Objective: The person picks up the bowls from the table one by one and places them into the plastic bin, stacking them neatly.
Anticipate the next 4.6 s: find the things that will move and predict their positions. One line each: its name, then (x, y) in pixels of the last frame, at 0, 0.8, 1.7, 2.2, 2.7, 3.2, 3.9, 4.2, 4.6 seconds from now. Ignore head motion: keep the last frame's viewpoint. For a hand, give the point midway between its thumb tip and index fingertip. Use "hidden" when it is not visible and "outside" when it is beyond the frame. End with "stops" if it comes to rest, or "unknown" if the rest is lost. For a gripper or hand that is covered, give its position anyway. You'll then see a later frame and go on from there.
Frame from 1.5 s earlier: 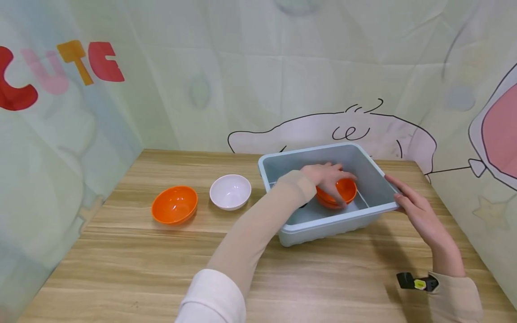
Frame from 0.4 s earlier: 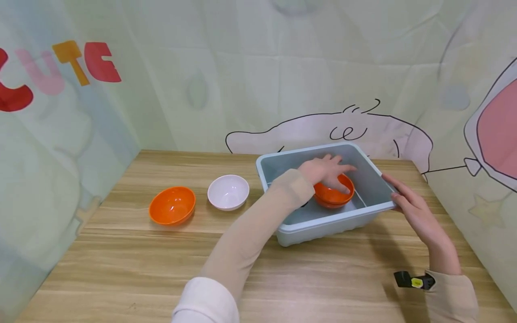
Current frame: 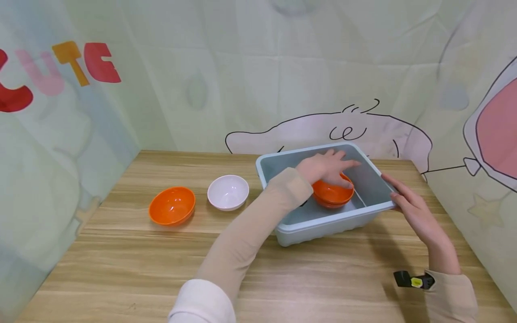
left hand: (346, 175) (357, 167) (361, 165) (345, 166) (317, 166) (296, 168) (263, 173) (255, 177) (245, 180)

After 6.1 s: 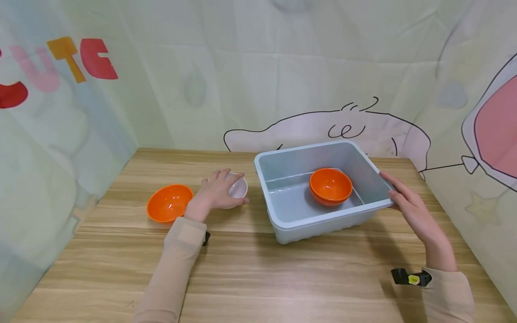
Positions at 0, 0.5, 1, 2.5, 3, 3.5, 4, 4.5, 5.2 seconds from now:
white plastic bowl: (227, 190) (227, 190) (227, 190) (227, 187) (229, 183) (231, 178) (235, 171) (244, 164) (269, 157)
left hand: (236, 186) (237, 186) (236, 186) (237, 184) (239, 181) (241, 177) (244, 170) (254, 165) (278, 159)

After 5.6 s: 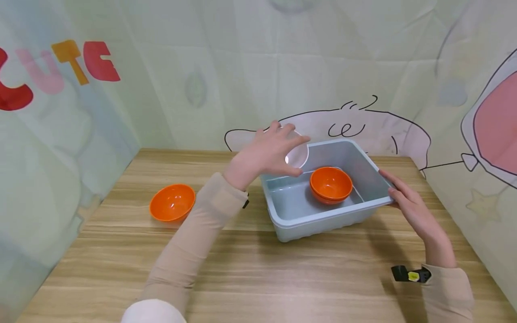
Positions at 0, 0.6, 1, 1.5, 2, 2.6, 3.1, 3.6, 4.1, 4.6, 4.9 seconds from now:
white plastic bowl: (286, 152) (307, 151) (323, 153) (337, 158) (341, 160) (338, 164) (333, 170) (331, 174) (332, 178) stops
left hand: (294, 155) (315, 154) (332, 156) (345, 161) (350, 161) (348, 165) (342, 170) (338, 174) (339, 180) (340, 183) (340, 184)

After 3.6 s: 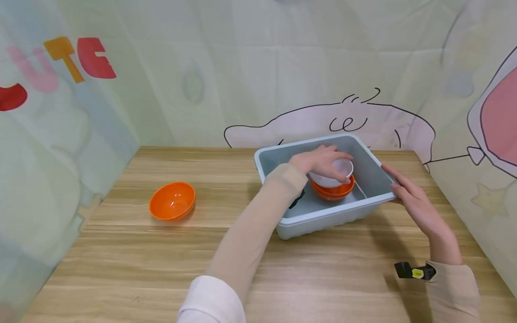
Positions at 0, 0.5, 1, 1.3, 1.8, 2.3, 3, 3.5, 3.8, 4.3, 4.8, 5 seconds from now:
left hand: (340, 170) (341, 176) (341, 179) (341, 181) (341, 181) (342, 182) (344, 178) (347, 169) (348, 161) (348, 158) (350, 154) (349, 151)

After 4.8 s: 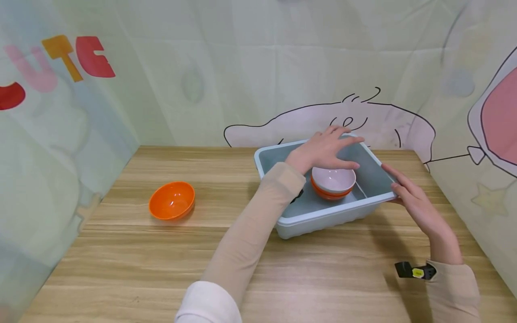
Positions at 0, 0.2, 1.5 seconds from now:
left hand: (350, 153) (349, 151) (361, 146)

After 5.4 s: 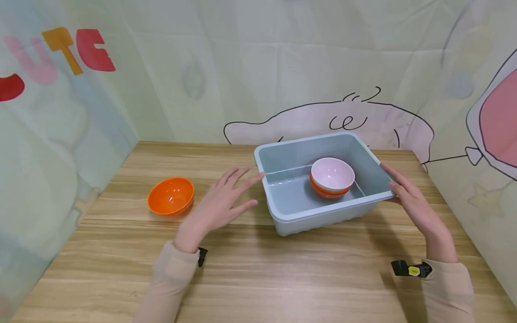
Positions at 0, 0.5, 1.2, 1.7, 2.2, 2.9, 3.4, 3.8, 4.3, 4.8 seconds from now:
orange plastic bowl: (170, 196) (170, 196) (170, 196) (170, 196) (170, 196) (170, 196) (171, 196) (174, 195) (183, 195) (193, 190)
left hand: (250, 188) (235, 194) (212, 195) (199, 192) (191, 190) (187, 189) (187, 188) (189, 188) (197, 189) (207, 185)

